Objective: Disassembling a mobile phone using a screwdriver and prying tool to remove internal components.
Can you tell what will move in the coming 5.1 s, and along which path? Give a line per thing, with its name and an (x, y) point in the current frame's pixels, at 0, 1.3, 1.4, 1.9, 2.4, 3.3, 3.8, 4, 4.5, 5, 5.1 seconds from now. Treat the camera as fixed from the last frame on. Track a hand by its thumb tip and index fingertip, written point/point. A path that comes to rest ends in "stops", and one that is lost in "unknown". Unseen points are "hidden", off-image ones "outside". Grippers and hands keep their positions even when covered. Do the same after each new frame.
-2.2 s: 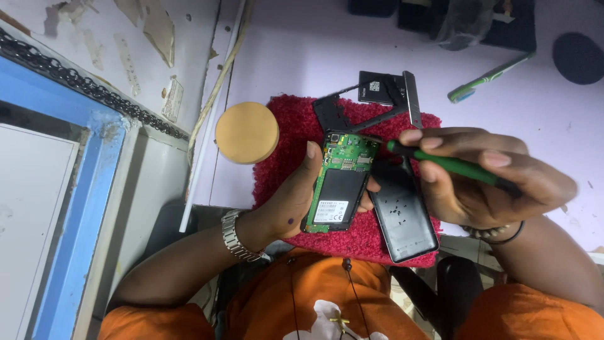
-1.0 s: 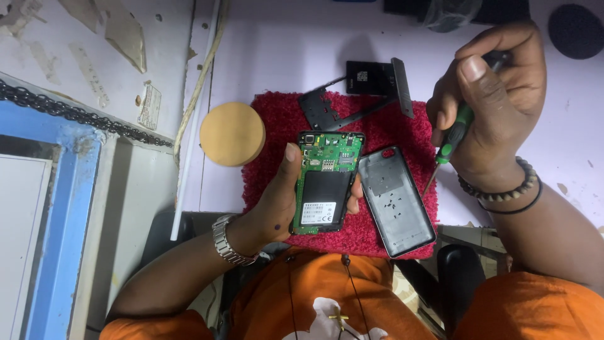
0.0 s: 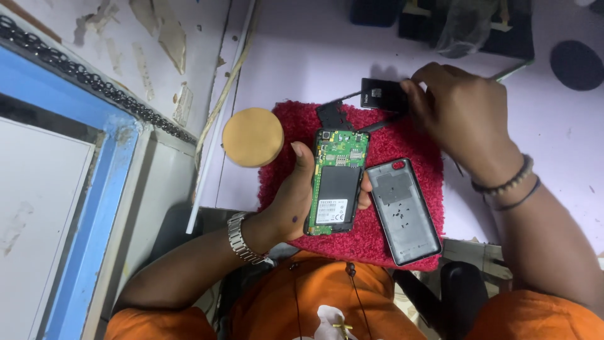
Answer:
opened phone with green circuit board: (337, 181) (339, 183) (339, 185) (353, 134) (312, 153) (313, 147) (313, 144) (313, 145) (319, 144) (317, 149) (314, 149)
green and black screwdriver: hidden (435, 121) (435, 121) (435, 121) (435, 121) (435, 121) (435, 121) (435, 121) (435, 121) (469, 89) (475, 86)
left hand: (295, 148)/(368, 187) (321, 147)/(371, 179) (323, 148)/(373, 180) (282, 146)/(361, 132) (339, 175)/(343, 135) (347, 174)/(355, 141) (346, 170)/(354, 134) (345, 174)/(350, 136) (349, 167)/(362, 144) (345, 168)/(357, 146) (338, 163)/(353, 141)
right hand: (408, 87)/(423, 89) (367, 145)/(363, 133) (366, 152)/(363, 133) (402, 103)/(401, 102) (367, 165)/(364, 149) (367, 137)/(371, 138) (369, 136)/(372, 134) (378, 127)/(376, 127) (459, 111)/(472, 103) (469, 92)/(458, 91) (473, 78)/(475, 81)

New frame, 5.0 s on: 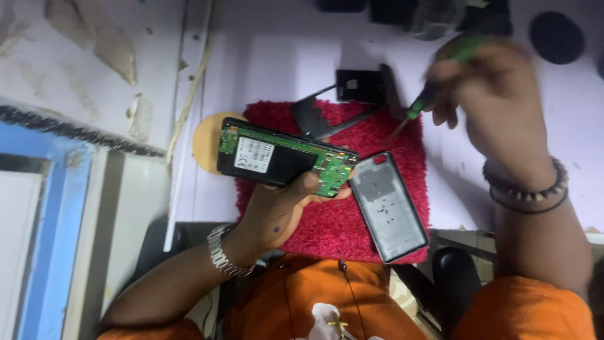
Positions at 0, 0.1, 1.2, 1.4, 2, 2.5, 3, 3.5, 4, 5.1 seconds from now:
opened phone with green circuit board: (286, 158) (284, 158) (274, 150) (273, 150) (274, 149) (272, 150) (270, 155) (268, 151) (266, 155) (269, 159)
green and black screwdriver: (439, 83) (441, 84) (419, 140) (417, 142) (413, 135) (410, 137) (409, 144) (391, 156) (411, 135) (399, 117)
left hand: (316, 176)/(330, 149) (307, 173)/(325, 144) (286, 165)/(312, 132) (285, 165)/(312, 131) (285, 165)/(314, 132) (284, 166)/(316, 135) (284, 166)/(314, 131) (276, 164)/(312, 131) (281, 168)/(317, 134) (281, 171)/(321, 137)
right hand: (441, 84)/(431, 83) (442, 72)/(445, 74) (425, 129)/(437, 124) (425, 135)/(437, 126) (422, 126)/(433, 120) (427, 130)/(441, 122) (425, 136)/(438, 126) (400, 154)/(414, 140) (427, 130)/(441, 117) (412, 108)/(419, 106)

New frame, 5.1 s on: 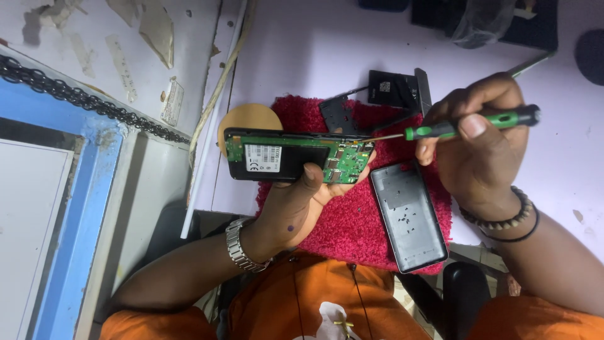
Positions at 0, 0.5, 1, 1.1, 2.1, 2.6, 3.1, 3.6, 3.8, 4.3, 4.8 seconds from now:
opened phone with green circuit board: (298, 156) (301, 152) (307, 154) (309, 155) (318, 161) (327, 166) (324, 162) (315, 154) (313, 160) (309, 155) (304, 149)
green and black screwdriver: (451, 127) (458, 106) (424, 116) (418, 113) (390, 123) (391, 123) (397, 122) (421, 118) (472, 107) (461, 132) (431, 189)
left hand: (313, 170)/(352, 138) (316, 167)/(345, 135) (336, 173)/(346, 138) (338, 174)/(346, 139) (358, 189)/(353, 198) (359, 188)/(349, 202) (357, 188)/(342, 197) (346, 184)/(348, 149) (342, 185)/(341, 163) (341, 182)/(340, 160) (333, 176)/(339, 151)
right hand: (459, 118)/(465, 116) (479, 98)/(471, 98) (399, 150)/(397, 147) (392, 149)/(393, 145) (364, 150)/(375, 146) (374, 146)/(376, 150) (376, 150)/(383, 156) (411, 140)/(403, 112) (505, 126)/(472, 106) (500, 121)/(467, 127) (443, 203)/(422, 178)

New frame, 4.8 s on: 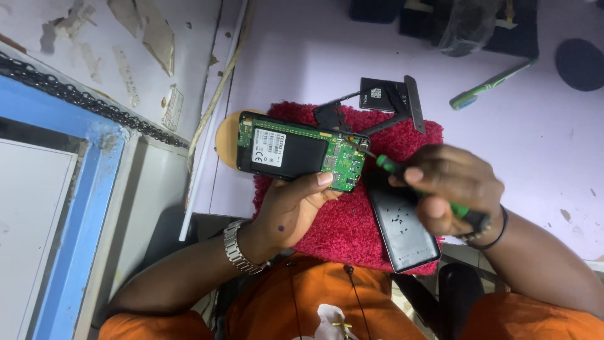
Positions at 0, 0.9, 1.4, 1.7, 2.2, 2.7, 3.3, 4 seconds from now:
green and black screwdriver: (422, 186) (414, 135) (412, 117) (424, 106) hidden hidden hidden hidden
left hand: (329, 177)/(335, 153) (325, 175)/(328, 149) (324, 175)/(327, 149) (332, 180)/(331, 161) (337, 184)/(332, 145) (336, 182)/(330, 140) (337, 184)/(333, 147) (337, 185)/(334, 146)
right hand: (433, 199)/(413, 176) (437, 135)/(416, 127) (438, 119)/(413, 108) (438, 135)/(422, 98) (412, 30)/(421, 21) (397, 5)/outside (400, 12)/outside (384, 24)/(399, 2)

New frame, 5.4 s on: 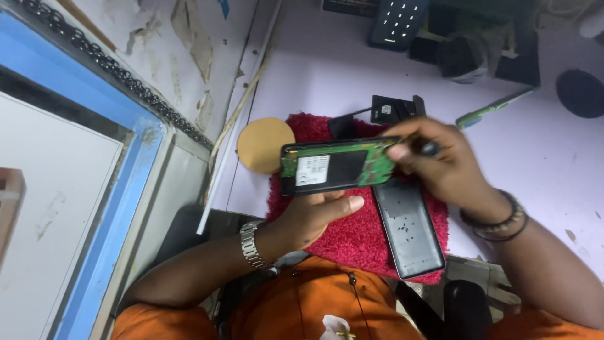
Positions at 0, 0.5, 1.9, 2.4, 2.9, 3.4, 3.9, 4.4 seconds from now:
opened phone with green circuit board: (338, 166) (402, 174) (317, 161) (317, 162) (318, 159) (326, 164) stops
green and black screwdriver: (422, 144) (459, 122) (371, 212) (371, 206) (371, 211) hidden hidden hidden
left hand: (360, 195)/(363, 171) (335, 171)/(376, 162) (321, 166)/(313, 119) (322, 166)/(315, 120) (322, 165)/(315, 119) (325, 164)/(325, 121) (330, 166)/(329, 122) (331, 167)/(328, 123)
right hand: (389, 149)/(385, 135) (427, 130)/(411, 126) (362, 213)/(357, 199) (358, 212)/(354, 198) (355, 217)/(355, 205) (421, 57)/(420, 47) (415, 41)/(416, 33) (402, 43)/(404, 40)

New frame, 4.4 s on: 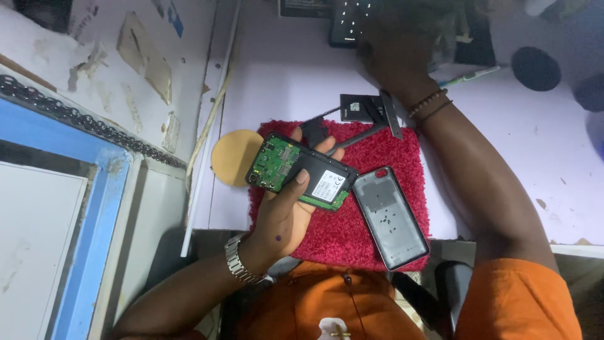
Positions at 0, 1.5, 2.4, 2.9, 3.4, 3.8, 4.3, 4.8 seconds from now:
opened phone with green circuit board: (302, 171) (303, 171) (303, 173) (306, 172) (306, 171) (307, 172) (307, 174) (311, 190)
left hand: (305, 174)/(298, 129) (306, 176)/(300, 130) (300, 173)/(301, 131) (303, 174)/(304, 132) (304, 173)/(305, 131) (306, 173)/(305, 132) (305, 174)/(305, 130) (293, 173)/(331, 147)
right hand: (363, 41)/(365, 38) (369, 46)/(362, 25) (372, 59)/(370, 48) (361, 60)/(368, 62) (378, 29)/(384, 36) (379, 17)/(385, 18) (377, 56)/(387, 44) (340, 165)/(335, 128)

